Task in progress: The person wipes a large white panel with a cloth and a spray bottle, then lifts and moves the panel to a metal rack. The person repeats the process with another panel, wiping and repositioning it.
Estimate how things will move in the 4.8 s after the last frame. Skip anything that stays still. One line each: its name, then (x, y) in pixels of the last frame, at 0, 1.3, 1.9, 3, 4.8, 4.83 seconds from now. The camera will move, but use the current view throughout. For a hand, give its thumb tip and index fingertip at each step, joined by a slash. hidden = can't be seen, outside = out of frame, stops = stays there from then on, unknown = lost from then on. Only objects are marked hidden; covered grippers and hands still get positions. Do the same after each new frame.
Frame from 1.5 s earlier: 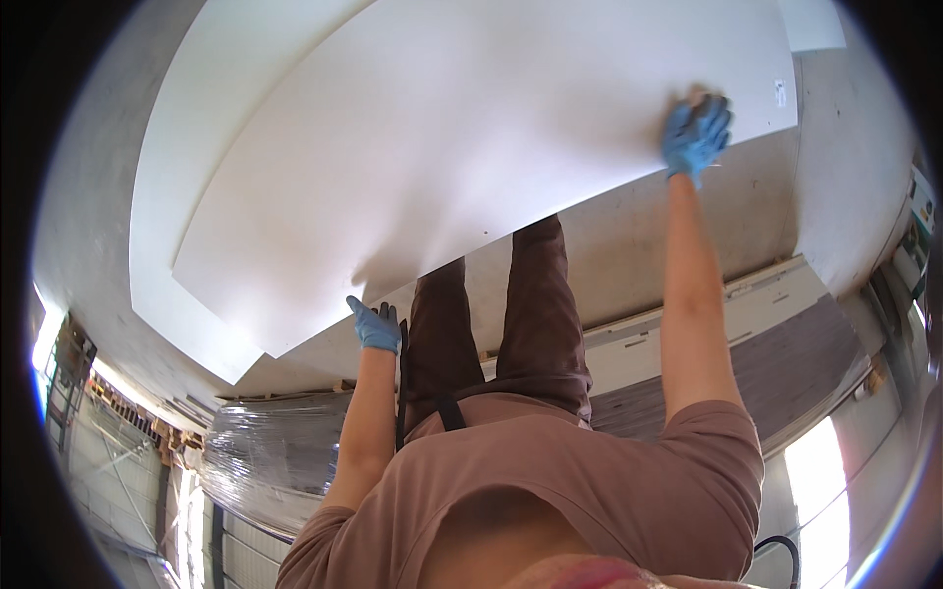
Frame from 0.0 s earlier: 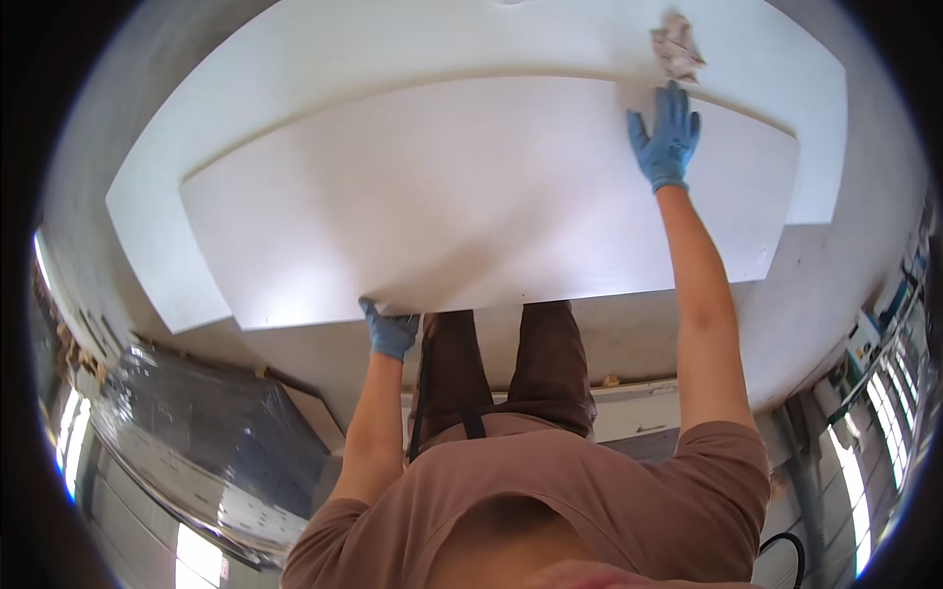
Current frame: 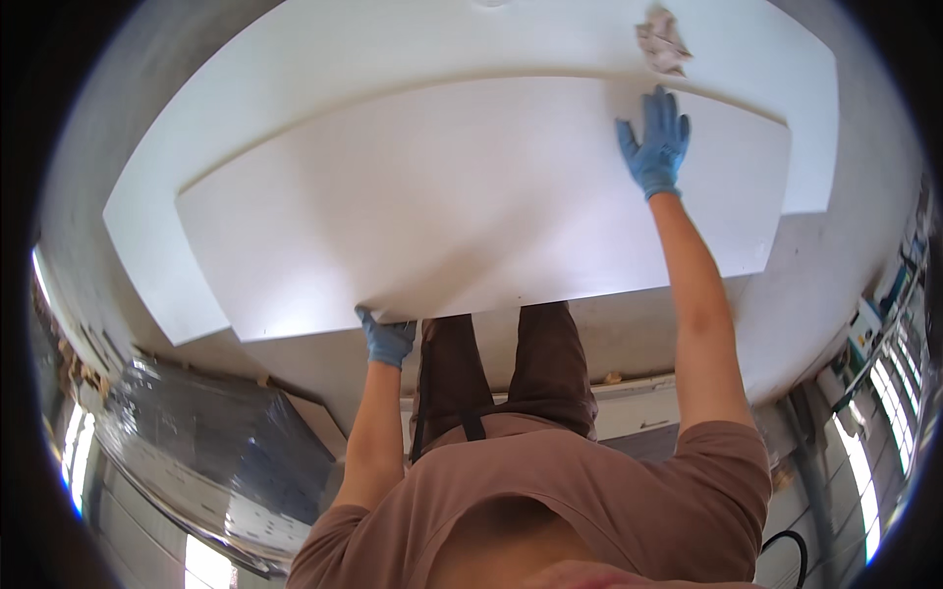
white panel with printed film: (479, 191) (530, 355) (483, 363) (443, 412) (625, 353) (626, 355)
left hand: (355, 303)/(387, 293) (288, 399)/(316, 386) (331, 399)/(277, 399) (347, 441)/(314, 456) (316, 265)/(348, 240) (318, 255)/(351, 232)
right hand: (623, 129)/(644, 106) (687, 296)/(689, 277) (659, 320)/(691, 274) (611, 350)/(652, 330) (697, 503)/(744, 463) (700, 502)/(745, 466)

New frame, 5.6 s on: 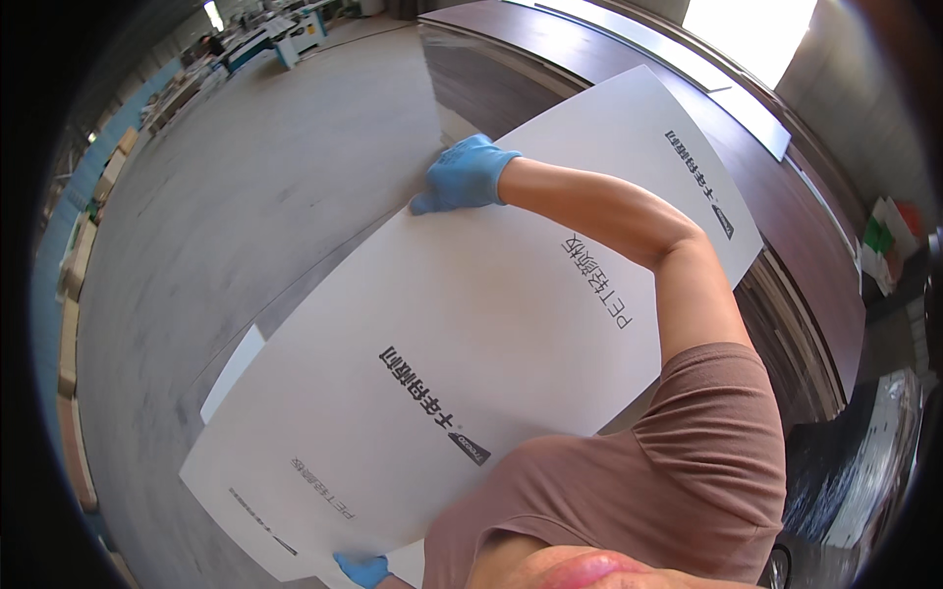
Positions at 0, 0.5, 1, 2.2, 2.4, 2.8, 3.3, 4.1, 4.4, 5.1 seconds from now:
white panel with printed film: (464, 353) (452, 363) (451, 356) (422, 348) (426, 341) (437, 338) (446, 337) (548, 351) (574, 340) (587, 334)
left hand: (334, 553)/(341, 532) (274, 477)/(285, 463) (258, 429)/(270, 414) (245, 393)/(255, 376) (238, 393)/(250, 376) (238, 390)/(246, 377) (237, 389)/(247, 379) (253, 383)/(248, 381) (254, 367)/(250, 370) (264, 355)/(260, 368)
right hand: (414, 203)/(454, 190) (531, 195)/(573, 205) (586, 211)/(624, 227) (662, 200)/(695, 218) (661, 194)/(692, 213) (667, 193)/(698, 212) (683, 183)/(699, 192) (609, 532)/(632, 485) (659, 514)/(688, 485) (664, 502)/(698, 457)

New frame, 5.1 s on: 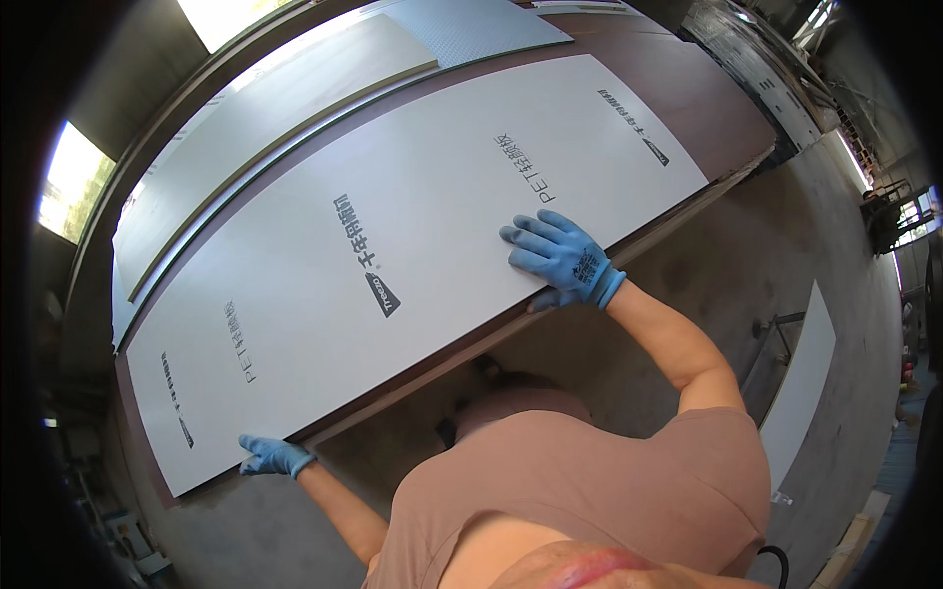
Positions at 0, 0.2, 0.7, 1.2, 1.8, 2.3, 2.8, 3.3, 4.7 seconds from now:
white panel with printed film: (376, 250) (378, 240) (396, 234) (355, 447) (355, 447) hidden hidden hidden hidden
white-topped rolling table: (800, 390) (800, 390) (800, 390) (800, 390) (800, 390) (800, 390) (800, 390) (827, 469) (817, 485)
left hand: (237, 436)/(245, 451) (236, 424)/(242, 442) (317, 491)/(312, 505) (545, 540)/(549, 554) (749, 542)/(757, 539) (784, 508)/(785, 497) (795, 444)/(789, 431) (819, 433)/(828, 422) (808, 442)/(822, 435)
right hand: (534, 308)/(517, 257) (531, 302)/(515, 251) (519, 325)/(503, 272) (560, 470)/(540, 484) (699, 539)/(686, 545) (722, 558)/(709, 561) (773, 547)/(765, 551) (767, 522)/(750, 539) (769, 521)/(751, 541)

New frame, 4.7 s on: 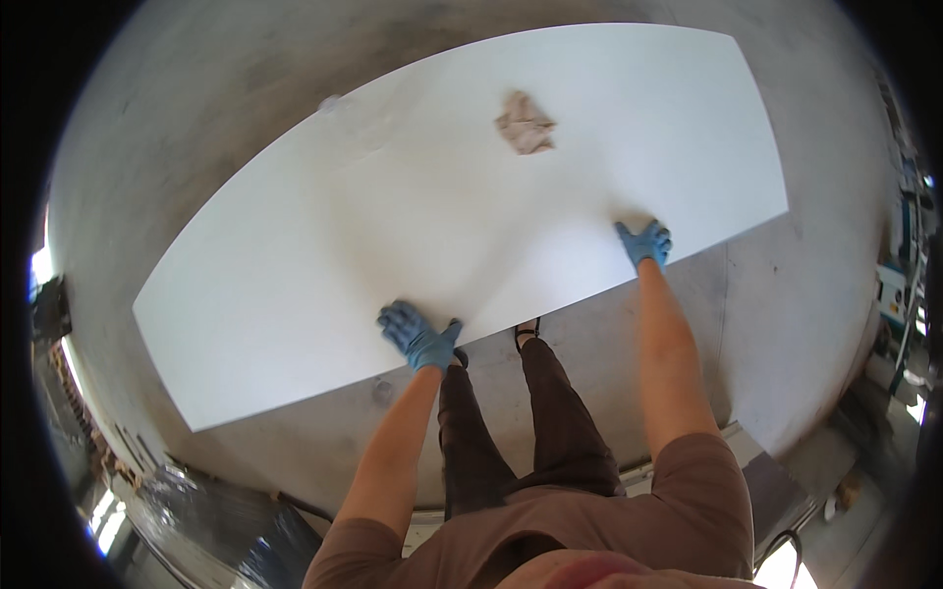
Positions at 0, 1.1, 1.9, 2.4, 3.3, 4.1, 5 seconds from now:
white-topped rolling table: (464, 199) (214, 354) (213, 326) (223, 318) (264, 386) (372, 404) (673, 234)
left hand: (455, 324)/(394, 302) (209, 457)/(206, 451) (173, 381)/(179, 381) (178, 382)/(185, 381) (220, 443)/(220, 432) (254, 431)/(244, 398) (444, 347)/(450, 277)
right hand: (613, 224)/(657, 222) (283, 500)/(300, 486) (228, 423)/(247, 423) (229, 394)/(241, 401) (244, 442)/(268, 456) (309, 474)/(345, 485) unknown

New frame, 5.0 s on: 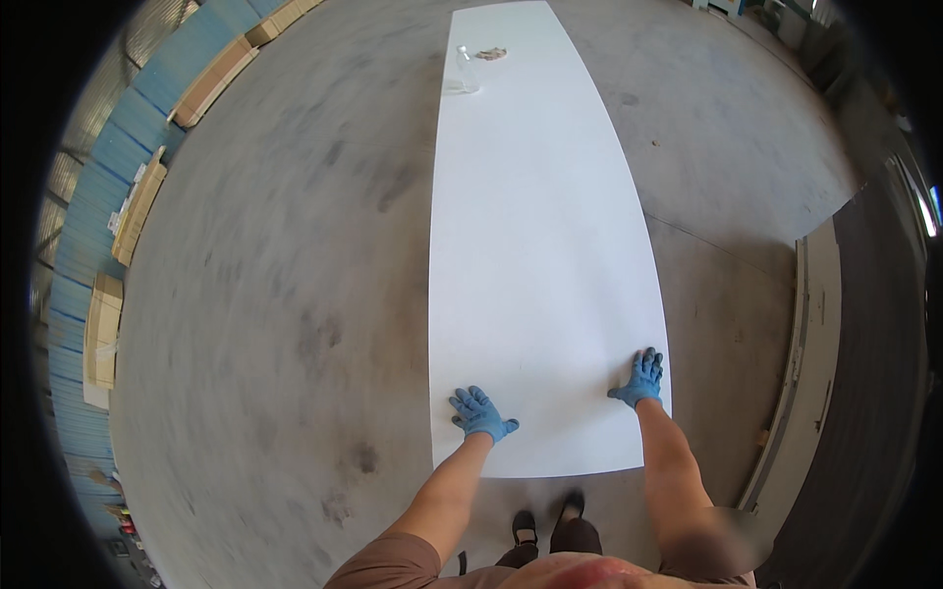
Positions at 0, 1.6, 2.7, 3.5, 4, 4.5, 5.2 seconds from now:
white-topped rolling table: (530, 206) outside outside outside outside stops
left hand: (517, 422)/(471, 386) (514, 20)/(488, 18) outside outside outside outside unknown

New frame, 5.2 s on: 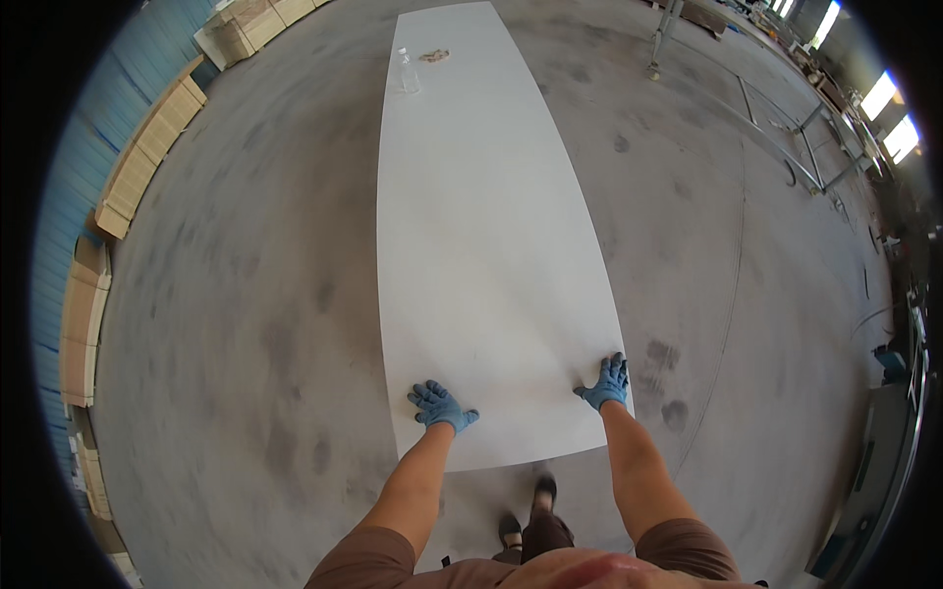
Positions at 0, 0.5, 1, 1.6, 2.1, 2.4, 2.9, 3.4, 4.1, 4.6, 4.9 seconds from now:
white-topped rolling table: (482, 203) (455, 65) (453, 6) outside outside outside outside outside outside outside outside
right hand: (575, 390)/(611, 356) (519, 165)/(548, 150) (495, 56)/(517, 51) (479, 5)/(495, 2) outside outside outside outside unknown

